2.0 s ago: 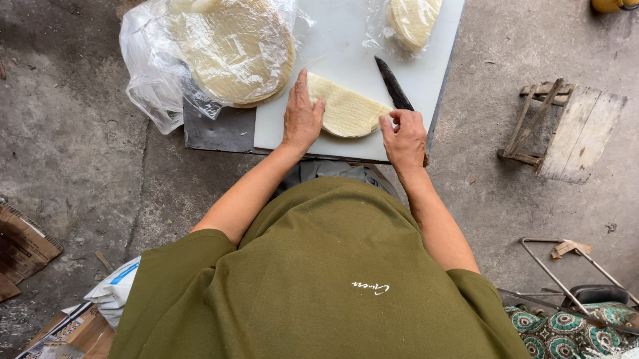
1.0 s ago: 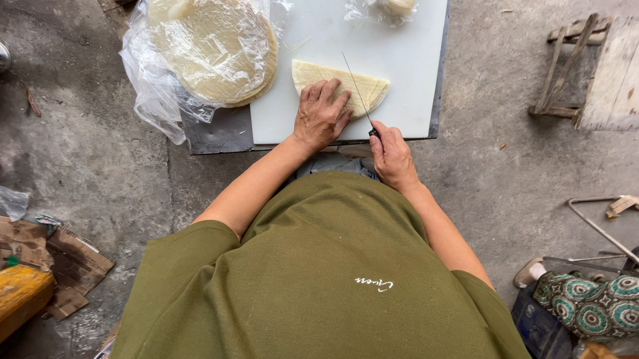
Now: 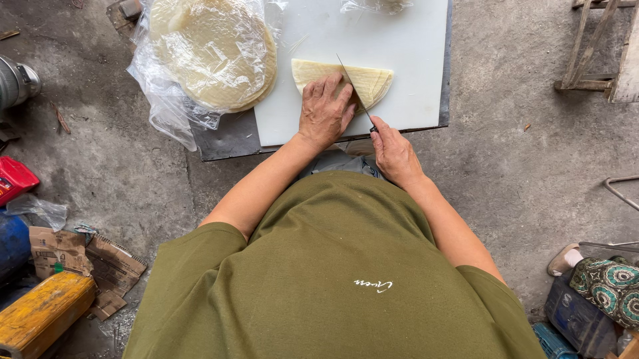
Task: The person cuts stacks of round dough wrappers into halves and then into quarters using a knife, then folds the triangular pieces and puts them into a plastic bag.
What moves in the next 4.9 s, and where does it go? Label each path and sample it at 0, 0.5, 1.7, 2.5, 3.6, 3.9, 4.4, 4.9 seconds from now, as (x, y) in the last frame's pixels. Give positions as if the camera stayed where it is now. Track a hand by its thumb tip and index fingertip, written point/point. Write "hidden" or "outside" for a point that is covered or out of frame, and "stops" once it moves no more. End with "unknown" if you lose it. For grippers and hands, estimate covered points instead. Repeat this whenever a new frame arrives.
knife with wooden handle: (363, 108) (365, 107) (362, 106) (358, 107) (365, 125) (378, 141) (399, 125) (390, 122)
left hand: (351, 110)/(348, 86) (299, 88)/(296, 72) (347, 101)/(355, 77) (343, 114)/(359, 84) (339, 113)/(358, 86) (342, 111)/(359, 84) (319, 86)/(309, 61) (320, 85)/(314, 68)
right hand: (372, 135)/(373, 116) (373, 133)/(377, 116) (369, 132)/(377, 123) (363, 131)/(381, 138) (369, 145)/(388, 150) (389, 176)/(408, 182) (398, 156)/(414, 147) (390, 152)/(406, 142)

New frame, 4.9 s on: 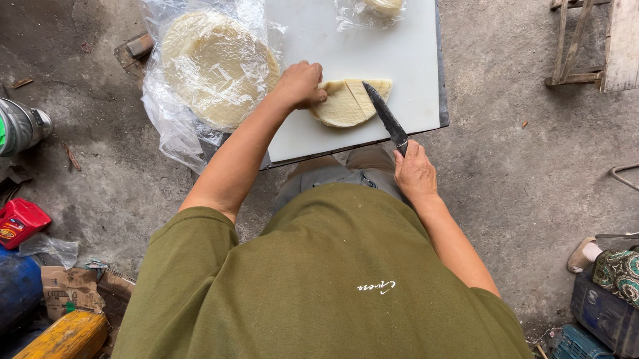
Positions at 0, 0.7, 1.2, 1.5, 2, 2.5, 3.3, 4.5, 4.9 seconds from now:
knife with wooden handle: (391, 124) (362, 129) (328, 133) (329, 135) (334, 137) (333, 133) (331, 130) (332, 128) (339, 138)
stack of cut dough wrappers: (344, 102) (299, 123) (318, 117) (320, 118) (326, 117) stops
left hand: (321, 95)/(315, 81) (284, 131)/(266, 111) (315, 128)/(307, 99) (315, 127)/(307, 99) (318, 129)/(316, 119) (316, 132)/(328, 107) (316, 144)/(333, 112) (319, 120)/(306, 100) (320, 117)/(306, 99)
right hand: (395, 152)/(410, 141) (366, 161)/(378, 148) (335, 161)/(342, 154) (335, 162)/(343, 157) (336, 161)/(344, 159) (336, 159)/(349, 159) (334, 159)/(351, 161) (334, 152)/(352, 154) (339, 160)/(357, 163)

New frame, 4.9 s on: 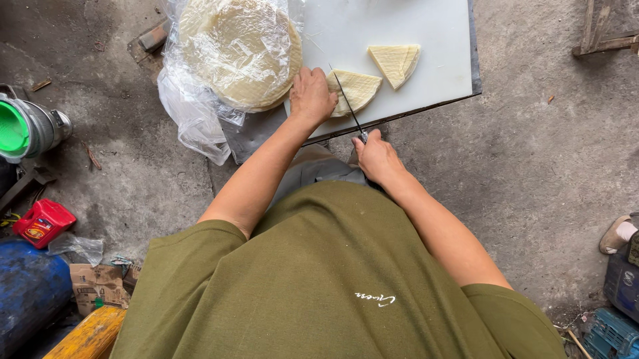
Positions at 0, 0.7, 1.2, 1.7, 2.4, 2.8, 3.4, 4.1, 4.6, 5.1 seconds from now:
knife with wooden handle: (353, 117) (381, 100) (353, 117) (353, 107) (365, 143) (370, 93) (299, 21) (314, 35) stops
stack of cut dough wrappers: (342, 93) (341, 96) (337, 98) (338, 98) (339, 100) (318, 123) (344, 98) (342, 97) (347, 97) (380, 68)
left hand: (334, 96)/(318, 78) (333, 101)/(323, 87) (331, 101)/(317, 95) (330, 101)/(317, 94) (329, 100)/(318, 94) (319, 124)/(309, 113) (342, 86)/(335, 88) (339, 97)/(322, 73) (348, 106)/(335, 93) (376, 66)/(367, 55)
right hand: (354, 140)/(373, 143) (376, 123)/(394, 126) (369, 150)/(380, 141) (362, 136)/(372, 135) (388, 179)/(396, 174) (404, 125)/(413, 116) (371, 35)/(377, 16) (343, 103)/(358, 100) (350, 107)/(359, 100) (384, 76)/(388, 66)

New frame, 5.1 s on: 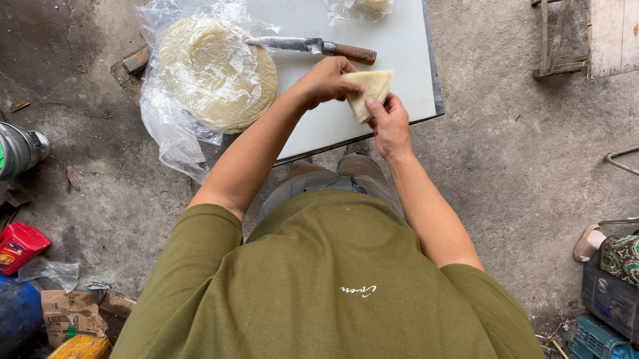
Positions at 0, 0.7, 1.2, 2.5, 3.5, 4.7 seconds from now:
stack of cut dough wrappers: (366, 91) (361, 85) (359, 90) (360, 93) (432, 95) (452, 156)
clear plastic bag of dough wedges: (363, 9) (363, 9) (363, 9) (363, 9) (363, 9) outside
left hand: (363, 89)/(354, 80) (355, 86)/(338, 67) (361, 90)/(349, 81) (329, 80)/(336, 77) (427, 103)/(407, 78) outside
right hand: (371, 98)/(373, 89) (363, 88)/(375, 86) (365, 93)/(370, 88) (375, 81)/(358, 76) (433, 116)/(432, 81) (472, 155)/(454, 139)

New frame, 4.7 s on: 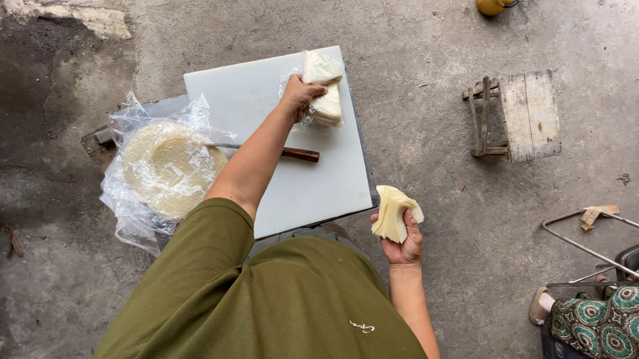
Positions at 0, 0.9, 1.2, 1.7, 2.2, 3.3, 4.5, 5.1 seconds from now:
stack of cut dough wrappers: (394, 212) (403, 209) (394, 197) (354, 141) (326, 127) (313, 89) hidden (315, 88)
clear plastic bag of dough wedges: (319, 88) (300, 112) (293, 108) (283, 102) (286, 100) (276, 103) (284, 95) (279, 97)
left hand: (326, 87)/(309, 79) (291, 94)/(273, 61) (344, 148)/(342, 142) (333, 130)/(328, 116) (337, 136)/(338, 108) (350, 134)/(349, 119) (346, 112)/(339, 103) (378, 143)/(363, 112)
right hand: (410, 211)/(395, 198) (421, 207)/(408, 192) (407, 195)/(396, 182) (354, 136)/(349, 127) (325, 132)/(326, 137) (322, 97)/(313, 87) (310, 101)/(319, 88) (312, 108)/(322, 95)

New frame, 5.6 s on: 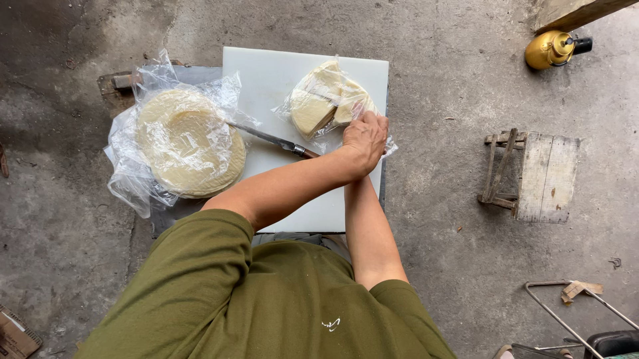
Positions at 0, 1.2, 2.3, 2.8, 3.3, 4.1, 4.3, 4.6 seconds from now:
stack of cut dough wrappers: (355, 103) (355, 94) (355, 91) (354, 89) (353, 97) stops
clear plastic bag of dough wedges: (332, 103) (333, 99) (339, 105) (342, 105) (347, 101) (322, 104) (322, 104) (344, 103)
left hand: (372, 141)/(372, 121) (383, 151)/(386, 144) (352, 102)/(344, 68) (339, 115)/(341, 78) (350, 116)/(353, 86) (293, 124)/(281, 100) (234, 145)/(216, 124) (313, 112)/(310, 84)
right hand: (342, 120)/(356, 110) (338, 118)/(356, 104) (326, 118)/(333, 91) (330, 128)/(341, 91) (393, 149)/(401, 131) (323, 141)/(333, 128) (335, 133)/(350, 121) (385, 118)/(400, 113)

